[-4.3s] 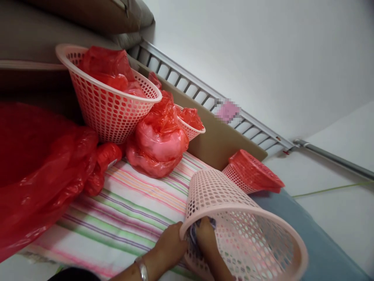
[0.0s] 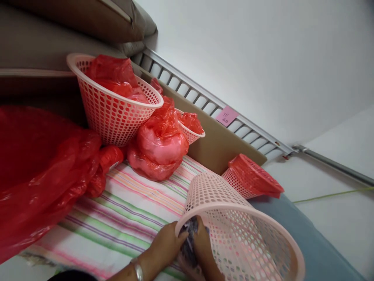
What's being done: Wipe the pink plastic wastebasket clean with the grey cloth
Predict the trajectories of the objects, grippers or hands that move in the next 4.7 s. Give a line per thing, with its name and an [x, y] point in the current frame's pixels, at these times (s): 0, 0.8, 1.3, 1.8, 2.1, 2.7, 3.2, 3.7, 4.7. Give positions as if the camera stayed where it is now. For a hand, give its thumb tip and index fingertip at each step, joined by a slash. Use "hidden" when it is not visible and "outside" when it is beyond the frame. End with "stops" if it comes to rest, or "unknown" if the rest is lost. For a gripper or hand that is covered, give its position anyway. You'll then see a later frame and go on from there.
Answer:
empty pink perforated wastebasket: [229, 225] [226, 219] [229, 224] [228, 225] [228, 221] [227, 227] [213, 234] [200, 235] hidden
grey cloth: [191, 242] [195, 234] [198, 230] [188, 250] [194, 224] [197, 217] [218, 239] [211, 241] [212, 259]
left hand: [188, 234]/[189, 228] [190, 235]/[189, 230] [188, 230]/[188, 227] [187, 228]/[186, 227] [186, 228]/[186, 227] [187, 222]/[187, 222] [177, 239]/[171, 247] [172, 270]/[162, 268] unknown

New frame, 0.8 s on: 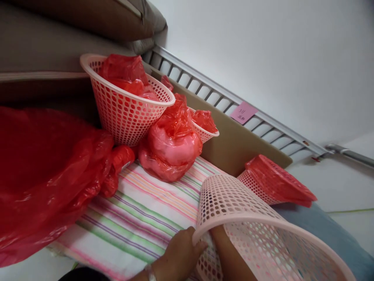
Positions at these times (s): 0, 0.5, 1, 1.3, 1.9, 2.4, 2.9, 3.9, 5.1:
empty pink perforated wastebasket: [248, 230] [253, 237] [251, 237] [251, 232] [251, 240] [232, 246] [218, 245] hidden [218, 249]
grey cloth: [211, 243] [213, 238] [204, 260] [209, 231] [213, 223] [241, 253] [232, 255] [236, 279] [236, 279]
left hand: [206, 244]/[204, 238] [204, 239]/[203, 235] [203, 236]/[201, 235] [202, 236]/[200, 234] [202, 230]/[201, 229] [192, 248]/[186, 255] outside/[176, 278] unknown

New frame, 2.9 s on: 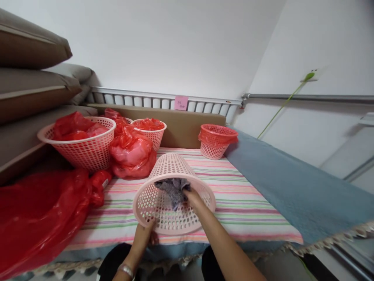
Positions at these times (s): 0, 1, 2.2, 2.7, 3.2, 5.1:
empty pink perforated wastebasket: [174, 193] hidden [176, 195] [172, 201] [174, 198] [199, 215]
grey cloth: [174, 190] [172, 197] [172, 197] [166, 213] [231, 224] [215, 191]

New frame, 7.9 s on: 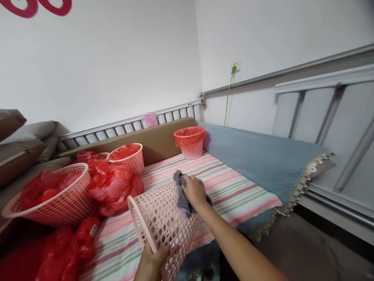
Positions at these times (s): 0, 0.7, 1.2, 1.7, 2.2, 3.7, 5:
empty pink perforated wastebasket: [166, 223] [169, 216] [169, 222] [171, 222] [165, 226] stops
grey cloth: [184, 195] [151, 224] [190, 191] [160, 217] [183, 201] [188, 198] [191, 195]
left hand: [170, 241]/[161, 218] [170, 247]/[167, 238] [170, 253]/[166, 227] [160, 240]/[147, 212] [164, 240]/[150, 219] [160, 232]/[148, 209] [157, 239]/[144, 214]
right hand: [182, 187]/[181, 180] [139, 210]/[137, 201] [192, 181]/[193, 176] [156, 198]/[155, 191] [179, 190]/[178, 184] [189, 186]/[188, 180] [194, 184]/[193, 178]

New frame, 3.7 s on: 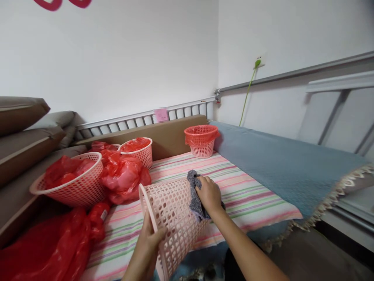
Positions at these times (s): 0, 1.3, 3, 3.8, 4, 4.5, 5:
empty pink perforated wastebasket: [174, 220] [175, 219] [175, 211] [172, 215] [176, 210] [172, 214] [169, 215]
grey cloth: [197, 197] [200, 194] [158, 215] [171, 206] [152, 217] [202, 185] [170, 205]
left hand: [169, 227]/[157, 202] [166, 233]/[153, 207] [169, 234]/[159, 212] [167, 224]/[160, 201] [158, 215]/[160, 207] [171, 234]/[159, 210] [168, 233]/[160, 209]
right hand: [199, 185]/[198, 179] [204, 183]/[204, 177] [152, 202]/[148, 191] [174, 190]/[171, 182] [147, 198]/[143, 190] [208, 177]/[206, 171] [164, 201]/[165, 183]

